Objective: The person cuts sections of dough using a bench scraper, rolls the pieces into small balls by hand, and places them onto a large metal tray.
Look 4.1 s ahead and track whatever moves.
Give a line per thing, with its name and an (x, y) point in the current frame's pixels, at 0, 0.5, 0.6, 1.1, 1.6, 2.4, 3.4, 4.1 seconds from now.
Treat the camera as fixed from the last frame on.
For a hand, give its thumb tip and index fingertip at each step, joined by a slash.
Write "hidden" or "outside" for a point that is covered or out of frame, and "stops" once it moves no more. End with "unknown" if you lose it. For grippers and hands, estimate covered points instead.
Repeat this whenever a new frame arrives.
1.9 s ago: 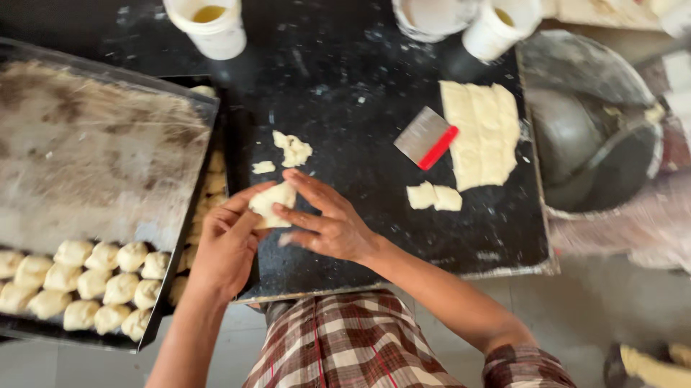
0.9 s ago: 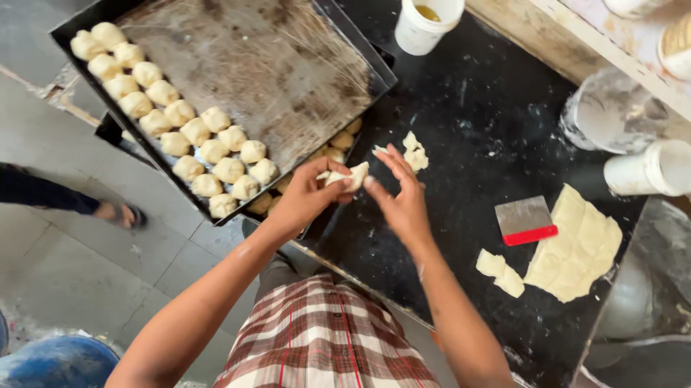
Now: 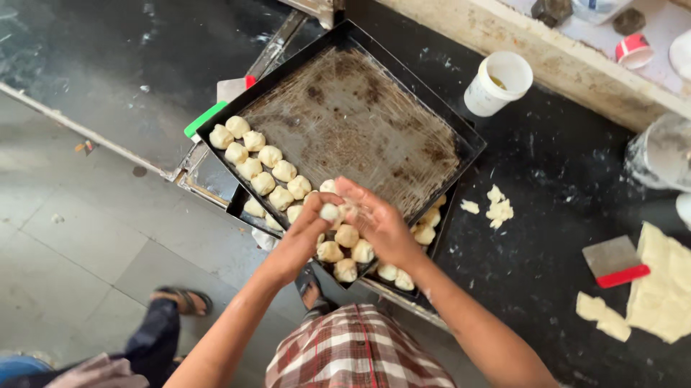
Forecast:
small dough piece: (329, 212) (325, 198) (324, 195) (321, 183) stops
small dough piece: (589, 307) (589, 307) (589, 307) (594, 313) (522, 245) (499, 238) (277, 157) hidden
small dough piece: (613, 325) (613, 325) (613, 325) (613, 325) (613, 325) (613, 325) (613, 325) (622, 344)
left hand: (337, 218)/(346, 191) (314, 173)/(318, 155) (318, 189)/(326, 176) (386, 209)/(389, 183) (514, 247)/(514, 221) (487, 241)/(485, 217) (283, 150)/(276, 134) (417, 179)/(422, 181)
right hand: (336, 221)/(331, 187) (366, 180)/(360, 157) (412, 198)/(403, 179) (583, 329)/(593, 312) (517, 279)/(531, 242) (509, 258)/(505, 244) (340, 165)/(321, 149) (618, 358)/(631, 346)

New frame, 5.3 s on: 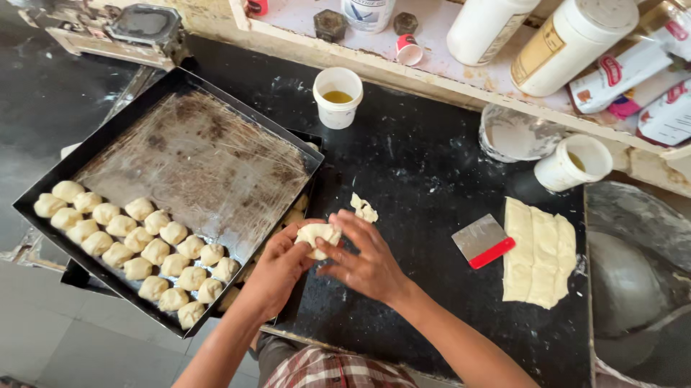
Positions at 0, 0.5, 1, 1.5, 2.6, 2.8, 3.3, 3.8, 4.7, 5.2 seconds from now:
small dough piece: (317, 236) (267, 228) (222, 231) (133, 254) (125, 196) stops
clump of dough scraps: (364, 209) (364, 209) (364, 209) (364, 209) (354, 255) (371, 256) (342, 243) (362, 239) (312, 252) (216, 245)
left hand: (312, 244)/(323, 225) (270, 241)/(269, 214) (223, 239)/(228, 218) (125, 262)/(150, 227) (339, 259)/(349, 239) (359, 252)/(370, 234) (347, 246)/(357, 227) (356, 242)/(367, 232) (305, 255)/(301, 227) (194, 252)/(205, 227)
right hand: (325, 271)/(320, 244) (276, 267)/(273, 252) (307, 254)/(311, 233) (124, 276)/(130, 230) (367, 260)/(372, 238) (383, 252)/(376, 240) (372, 260)/(362, 241) (369, 261)/(366, 253) (316, 270)/(310, 258) (178, 244)/(171, 217)

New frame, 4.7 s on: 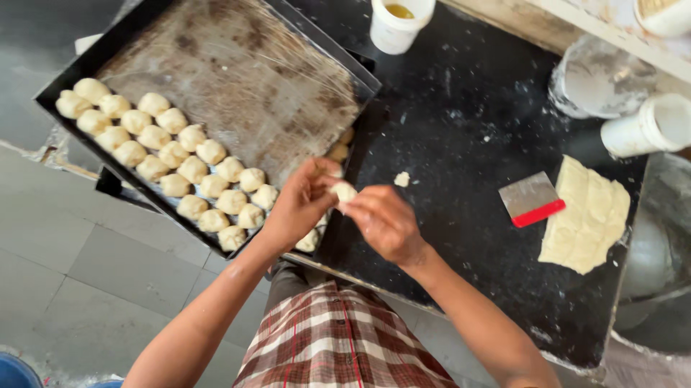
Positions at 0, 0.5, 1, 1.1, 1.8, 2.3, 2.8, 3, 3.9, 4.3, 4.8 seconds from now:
bench scraper with red handle: (531, 199) (531, 199) (531, 199) (531, 199) (531, 199) (531, 199) (531, 199) (531, 199) (468, 183) (420, 223) (485, 221)
clump of dough scraps: (343, 193) (244, 173) (135, 96) stops
long dough strip: hidden hidden hidden hidden (557, 221) (547, 219) (506, 249) (494, 249) (471, 254) (472, 250) hidden
small dough piece: hidden hidden hidden hidden hidden hidden hidden hidden hidden (384, 232) (380, 201)
left hand: (341, 195)/(340, 166) (232, 177)/(241, 153) (102, 172)/(24, 149) (153, 187)/(130, 154) (371, 238)/(389, 214) (422, 254)/(439, 231) (440, 250)/(444, 224) (456, 261)/(459, 240) (387, 244)/(403, 217) (378, 245)/(381, 228) (380, 216)/(377, 183)
right hand: (352, 210)/(349, 198) (218, 167)/(210, 138) (155, 64)/(153, 44) (207, 86)/(199, 67) (562, 172)/(572, 166) (537, 160)/(563, 157) (505, 268)/(524, 237) (511, 260)/(506, 235) (454, 181)/(491, 158) (417, 211)/(436, 205) (480, 224)/(498, 218)

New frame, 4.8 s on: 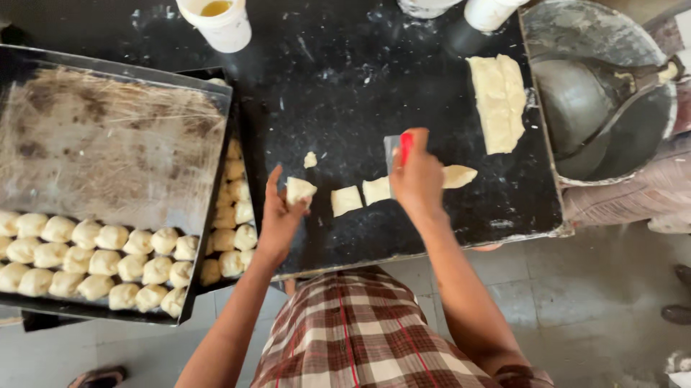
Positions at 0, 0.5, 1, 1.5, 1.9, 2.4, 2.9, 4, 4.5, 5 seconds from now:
bench scraper with red handle: (398, 157) (452, 155) (468, 133) (463, 137) stops
small dough piece: (299, 192) (351, 189) (399, 178) (365, 183) (280, 180) (215, 220) (156, 231) outside stops
small dough piece: (345, 200) (345, 200) (345, 200) (345, 200) (345, 200) (345, 200) (345, 200) (345, 200) (258, 203) (270, 199)
left hand: (306, 205)/(287, 178) (324, 192)/(329, 183) (381, 201)/(350, 147) (346, 192)/(354, 174) (286, 188)/(281, 178) (242, 216)/(240, 188) (192, 222)/(186, 197) (17, 226)/outside (268, 213)/(275, 188) (271, 207)/(266, 190)
right hand: (396, 162)/(408, 149) (451, 140)/(466, 127) (445, 148)/(455, 128) (370, 187)/(365, 174) (351, 236)/(355, 226) (268, 246)/(255, 236) (274, 219)/(284, 194) (340, 226)/(341, 218) (260, 244)/(255, 208) (282, 201)/(278, 193)

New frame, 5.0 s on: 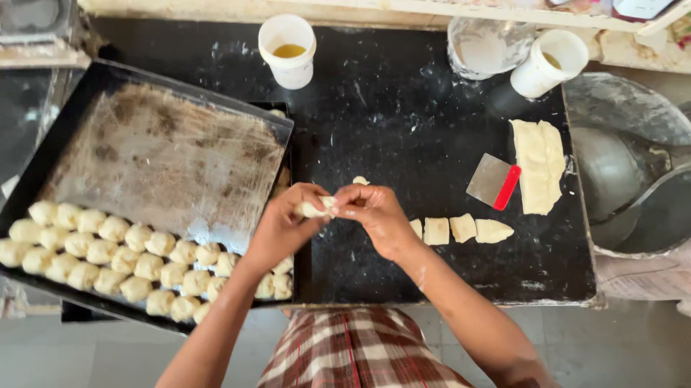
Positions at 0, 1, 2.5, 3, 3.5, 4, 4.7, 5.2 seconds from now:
small dough piece: (317, 207) (294, 202) (250, 232) stops
small dough piece: (416, 228) (416, 228) (396, 241) (322, 213) (354, 202) (325, 193) (260, 233) (217, 216)
left hand: (321, 214)/(320, 198) (293, 204)/(291, 184) (335, 248)/(335, 212) (322, 218)/(322, 195) (348, 214)/(356, 195) (332, 210)/(325, 195) (257, 240)/(268, 211) (169, 201)/(151, 166)
right hand: (332, 211)/(329, 202) (334, 260)/(331, 247) (387, 247)/(391, 237) (341, 219)/(332, 215) (368, 222)/(360, 208) (384, 246)/(376, 226) (267, 235)/(263, 214) (221, 222)/(216, 205)

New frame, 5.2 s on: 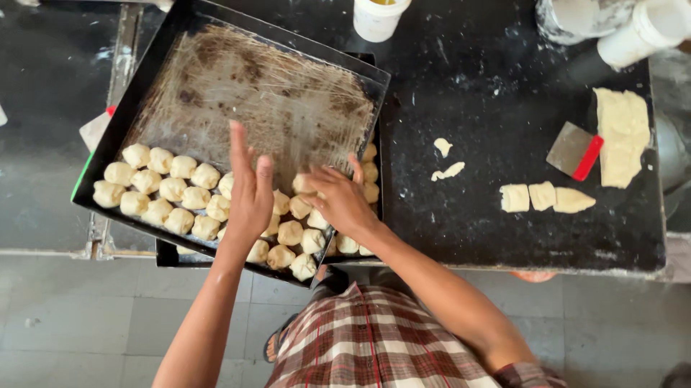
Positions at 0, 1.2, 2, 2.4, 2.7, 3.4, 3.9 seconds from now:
small dough piece: (304, 184) (319, 195) stops
small dough piece: (515, 197) (458, 186) (442, 206) (396, 215) (322, 217) (310, 185) (310, 185)
small dough piece: (542, 195) (542, 195) (542, 195) (542, 195) (542, 195) (542, 195) (462, 177)
left hand: (270, 167)/(250, 131) (449, 197)/(464, 173) (436, 204)/(429, 191) (385, 219)/(397, 190) (307, 222)/(315, 192) (318, 195)/(299, 144) (469, 179)/(473, 159)
right hand: (306, 190)/(302, 174) (466, 190)/(465, 157) (453, 212)/(454, 200) (407, 218)/(408, 189) (338, 241)/(322, 203) (503, 213)/(511, 198) (476, 196)/(477, 184)

